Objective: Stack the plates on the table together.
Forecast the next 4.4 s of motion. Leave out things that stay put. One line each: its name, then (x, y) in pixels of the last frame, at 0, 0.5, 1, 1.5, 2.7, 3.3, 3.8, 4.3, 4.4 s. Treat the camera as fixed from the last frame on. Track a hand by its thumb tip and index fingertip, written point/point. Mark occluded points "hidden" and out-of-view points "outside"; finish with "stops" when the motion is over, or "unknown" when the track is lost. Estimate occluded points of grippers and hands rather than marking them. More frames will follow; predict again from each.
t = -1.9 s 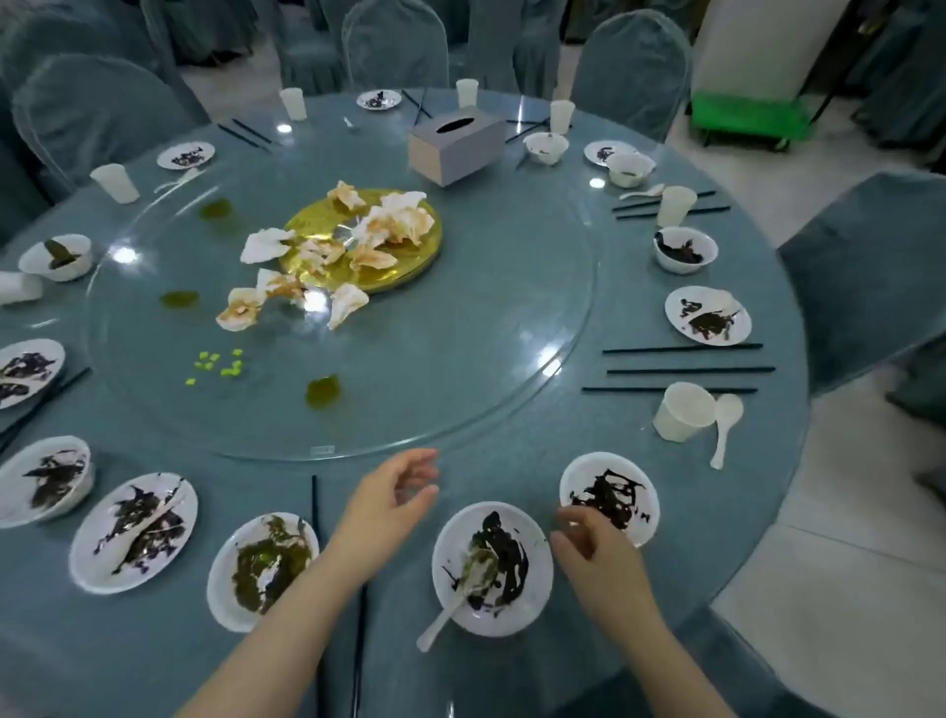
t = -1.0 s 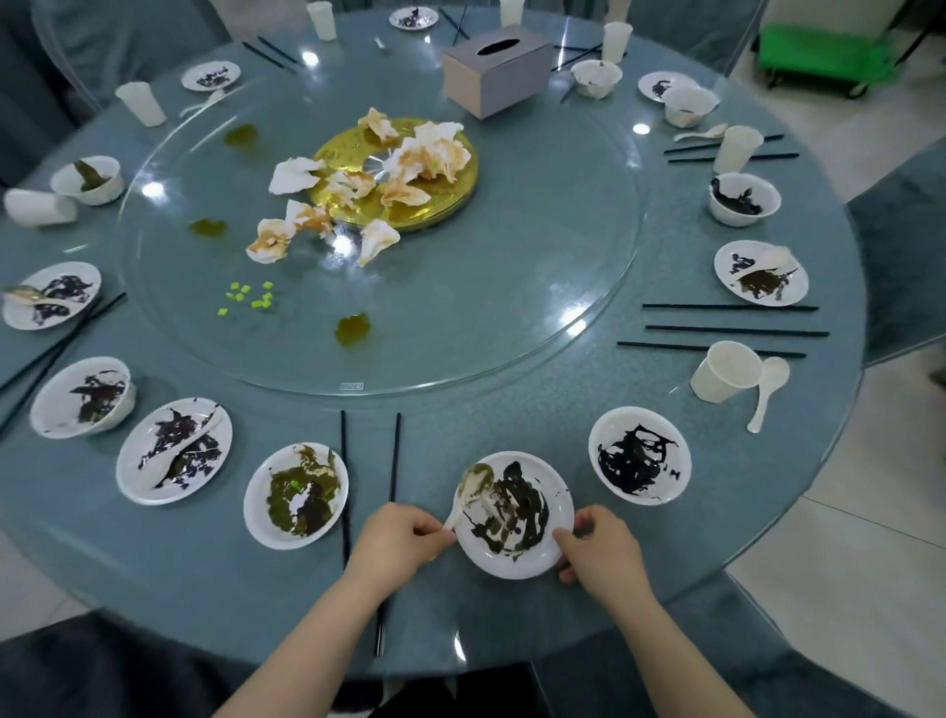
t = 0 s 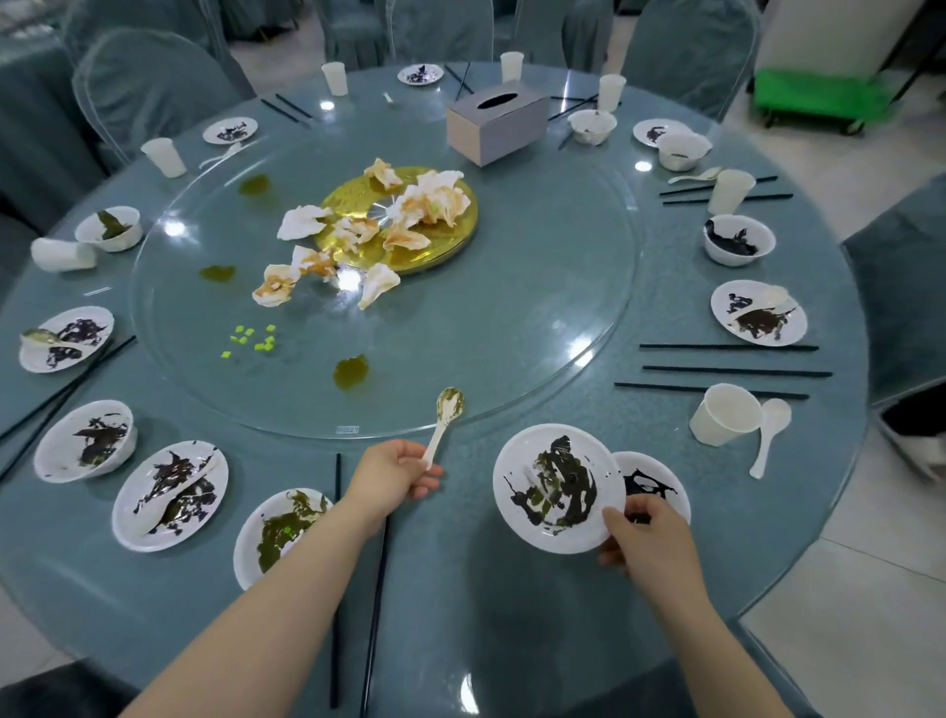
white plate with dark and green sauce: (559, 489) (563, 471) (470, 473) (292, 542) outside (2, 590) (117, 515) (185, 491) (187, 491)
white spoon with green sauce: (440, 425) (449, 398) stops
white spoon with a light stain: (171, 496) (171, 496) (171, 496) (171, 496) (171, 496) (173, 509) (257, 438) (366, 405) (369, 402)
left hand: (418, 465)/(427, 459) (429, 434)/(427, 425) (393, 474)/(405, 479) (238, 575)/(237, 553) outside outside (67, 557)/(64, 543) (153, 533)/(146, 519) (158, 528)/(151, 528)
right hand: (607, 511)/(610, 510) (611, 493)/(611, 493) (523, 478)/(527, 476) (374, 514)/(374, 514) (202, 509)/(204, 506) (194, 484)/(202, 483) (289, 432)/(296, 443) (396, 414)/(398, 423) (404, 415)/(399, 423)

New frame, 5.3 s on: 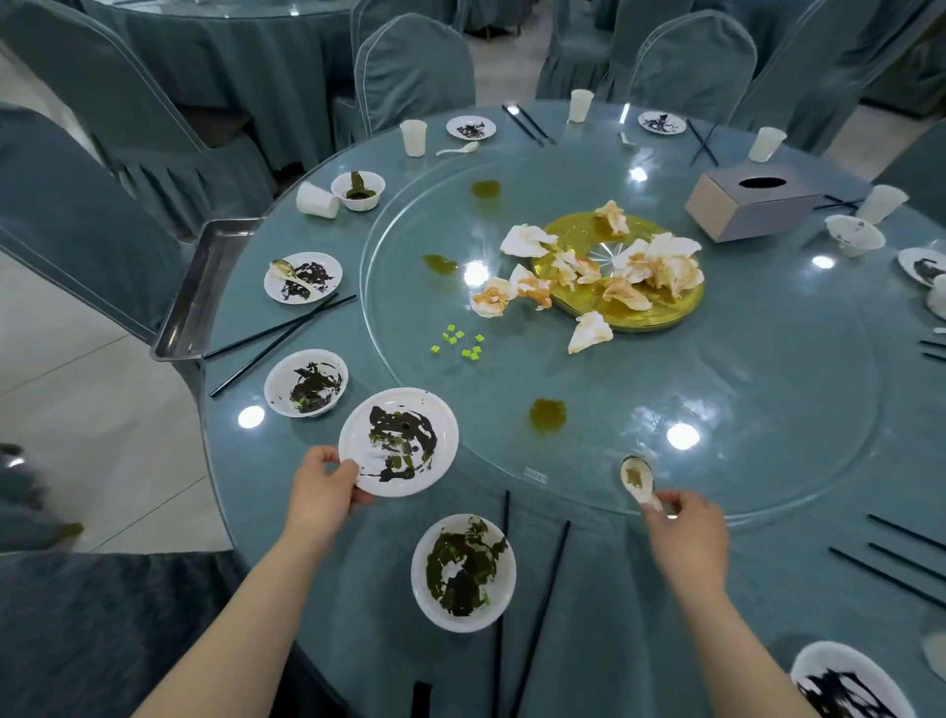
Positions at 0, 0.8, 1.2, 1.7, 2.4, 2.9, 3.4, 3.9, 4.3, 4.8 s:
white plate with dark and green sauce: (398, 441) (414, 439) (418, 431) (431, 442) (404, 444) (260, 490) outside outside outside outside
white spoon with green sauce: hidden hidden hidden (627, 446) (644, 457) (657, 464) stops
white spoon with a light stain: (643, 486) (651, 471) (643, 443) (647, 444) (634, 441) (653, 456) stops
left hand: (347, 467)/(346, 462) (358, 463)/(360, 460) (361, 455)/(363, 451) (377, 465)/(381, 462) (349, 473)/(352, 470) (175, 529)/(178, 500) outside outside outside outside
right hand: (647, 504)/(658, 500) (664, 494)/(660, 503) (663, 459)/(654, 465) (670, 448)/(658, 465) (637, 454)/(640, 439) (433, 476)/(437, 454) (78, 643)/(46, 652) outside outside outside

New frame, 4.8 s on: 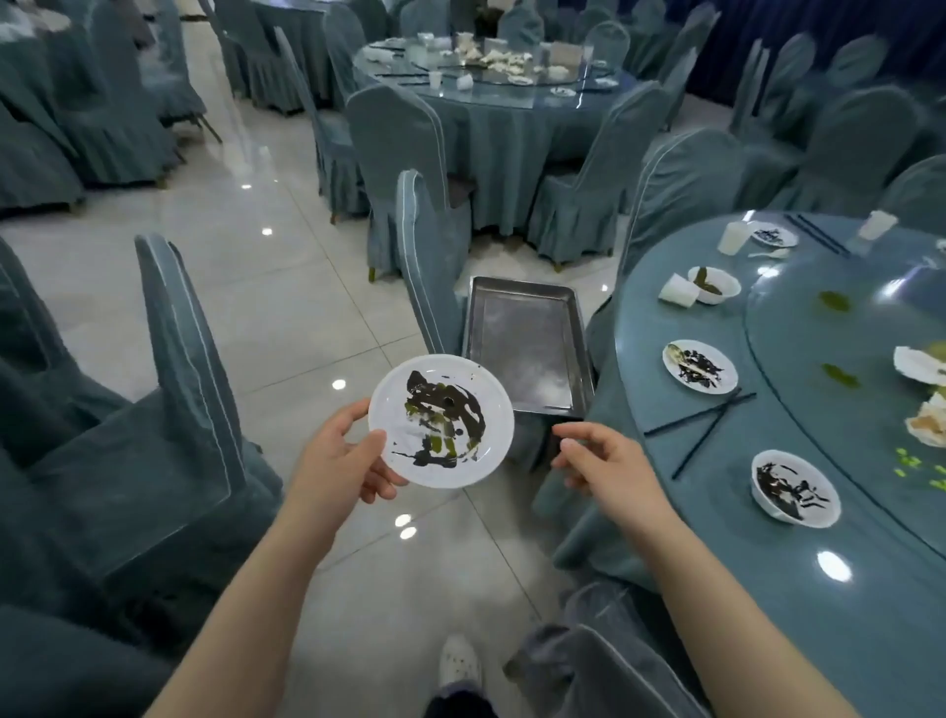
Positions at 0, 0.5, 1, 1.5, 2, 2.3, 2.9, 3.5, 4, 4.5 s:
white plate with dark and green sauce: (440, 420) (501, 294) (597, 258) (646, 276) (677, 305) (688, 347) (694, 374) (760, 339) (792, 346) (809, 343)
white spoon with olive-brown sauce: (690, 364) (690, 364) (690, 364) (683, 370) (718, 375) (757, 384) (796, 437) (862, 497) (901, 529) (853, 493)
left hand: (377, 434)/(380, 401) (454, 293)/(467, 275) (562, 248)/(575, 235) (615, 265)/(632, 252) (644, 290)/(662, 281) (661, 323)/(676, 323) (677, 350)/(671, 345) (732, 315)/(731, 313) (765, 317)/(763, 318) (782, 313)/(777, 315)
right hand: (563, 441)/(553, 429) (619, 354)/(615, 343) (687, 370)/(687, 362) (703, 378)/(703, 370) (721, 379)/(725, 379) (746, 390)/(753, 383) (771, 430)/(780, 428) (866, 491)/(871, 488) (934, 527)/(939, 534) (889, 481)/(894, 494)

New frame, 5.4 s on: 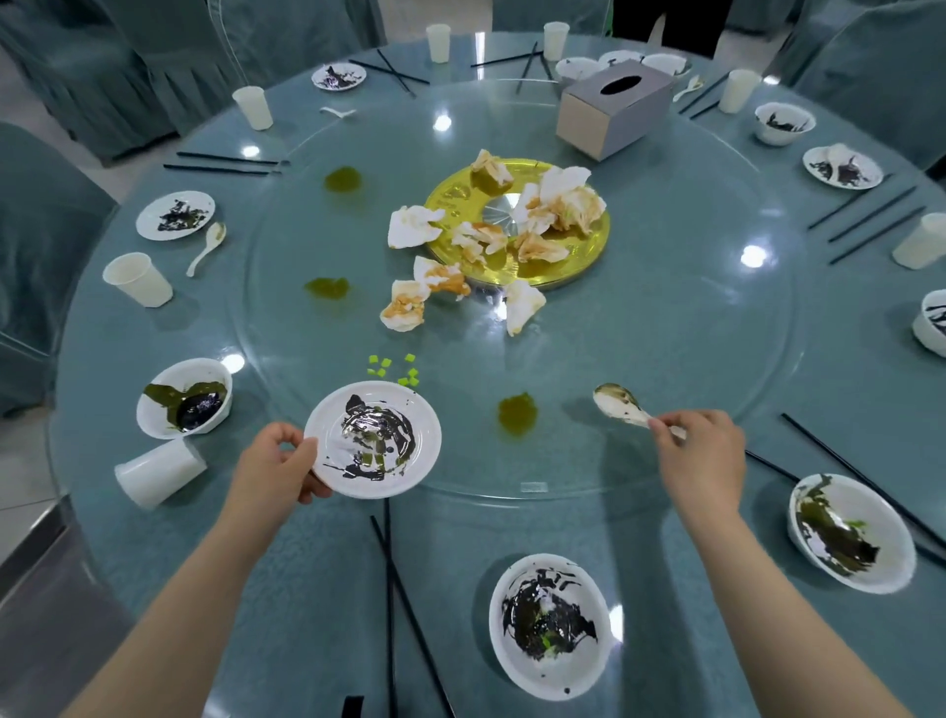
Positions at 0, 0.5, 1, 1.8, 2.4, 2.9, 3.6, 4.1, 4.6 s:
white plate with dark and green sauce: (372, 440) (361, 447) (322, 446) (6, 526) outside outside outside hidden hidden
white spoon with olive-brown sauce: (636, 412) (554, 430) (357, 352) stops
left hand: (311, 442)/(312, 449) (301, 448)/(300, 455) (256, 461)/(254, 463) outside outside outside outside unknown
right hand: (657, 419)/(657, 425) (571, 454)/(578, 435) (507, 443)/(525, 418) (239, 517)/(251, 489) (332, 619)/(337, 586) outside/(422, 684) outside unknown

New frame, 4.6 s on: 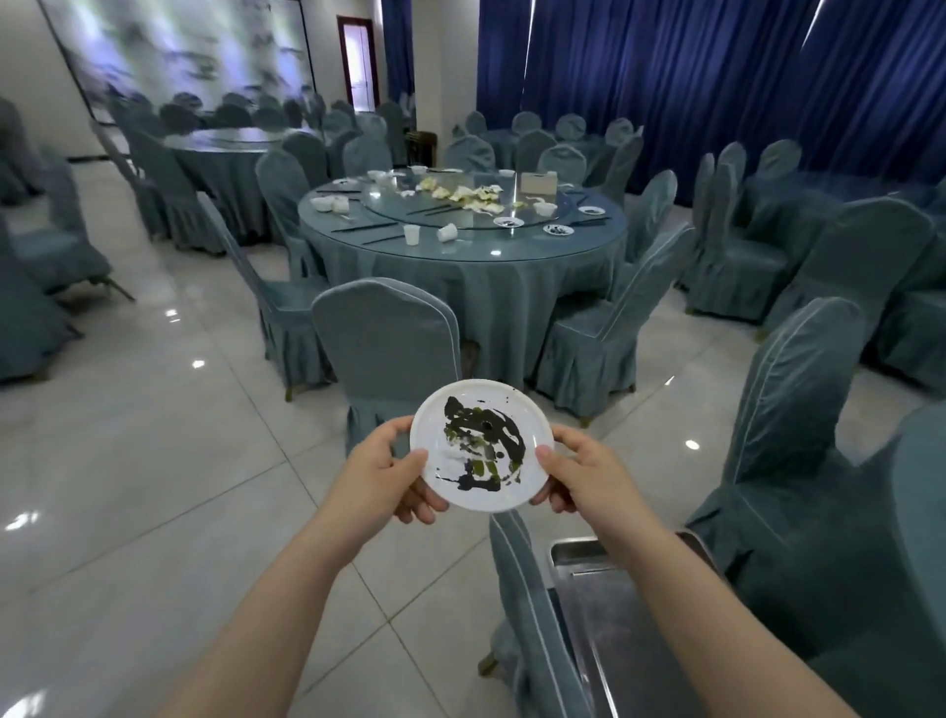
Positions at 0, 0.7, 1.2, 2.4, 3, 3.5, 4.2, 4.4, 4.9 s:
white plate with dark and green sauce: (482, 446) (396, 309) (499, 274) (754, 259) (865, 253) (944, 256) outside outside outside
left hand: (418, 451)/(430, 424) (358, 312)/(365, 291) (468, 273)/(478, 260) (725, 253)/(741, 241) (838, 248)/(855, 236) (919, 247)/(941, 237) outside outside outside
right hand: (538, 452)/(523, 430) (432, 316)/(426, 301) (526, 283)/(526, 270) (802, 320)/(799, 316) (900, 355)/(899, 358) (940, 399)/(933, 404) outside outside outside

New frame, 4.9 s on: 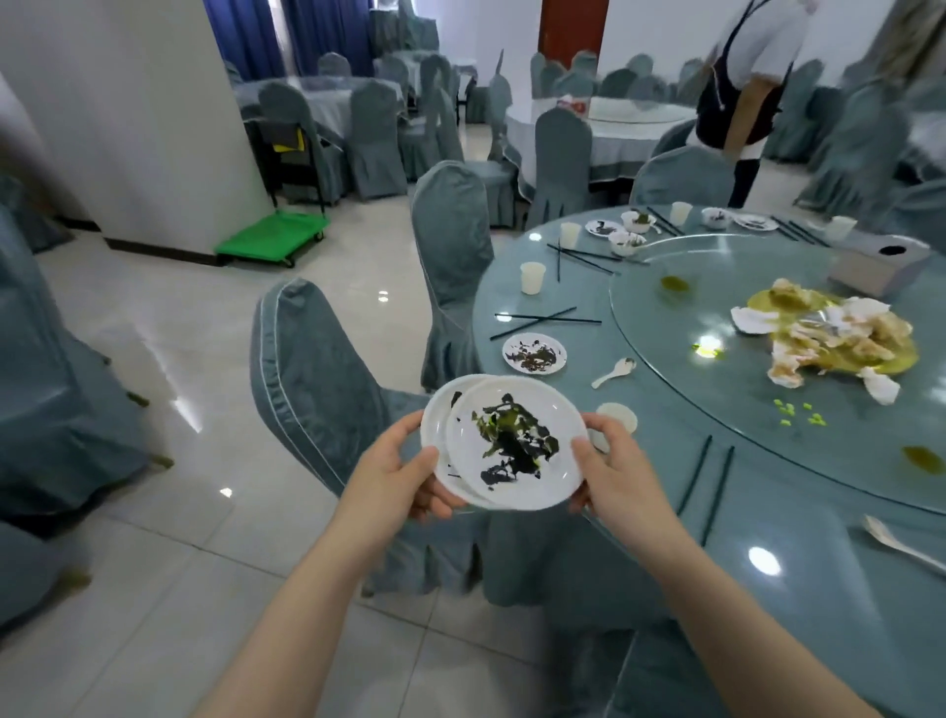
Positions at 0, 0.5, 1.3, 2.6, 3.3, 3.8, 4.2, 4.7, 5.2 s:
white plate with dark and green sauce: (480, 440) (435, 360) hidden hidden hidden hidden hidden hidden hidden
white plate with dark sauce and green bits: (517, 443) (449, 371) (414, 306) (67, 316) (52, 251) hidden hidden hidden hidden
white plate with brown sauce smears: (534, 352) (534, 352) (533, 352) (188, 305) (79, 259) (150, 219) (218, 195) (326, 162) (368, 133)
left hand: (433, 445)/(439, 410) (410, 368)/(403, 344) (388, 308)/(383, 293) (29, 335)/(18, 307) (17, 259)/(13, 243) (116, 214)/(113, 201) (194, 191)/(195, 177) (307, 158)/(310, 147) (352, 126)/(360, 120)
right hand: (575, 436)/(568, 423) (480, 367)/(480, 353) (546, 365)/(545, 375) (208, 303)/(218, 307) (113, 248)/(105, 244) (172, 218)/(169, 202) (234, 194)/(240, 186) (348, 173)/(346, 169) (389, 141)/(388, 139)

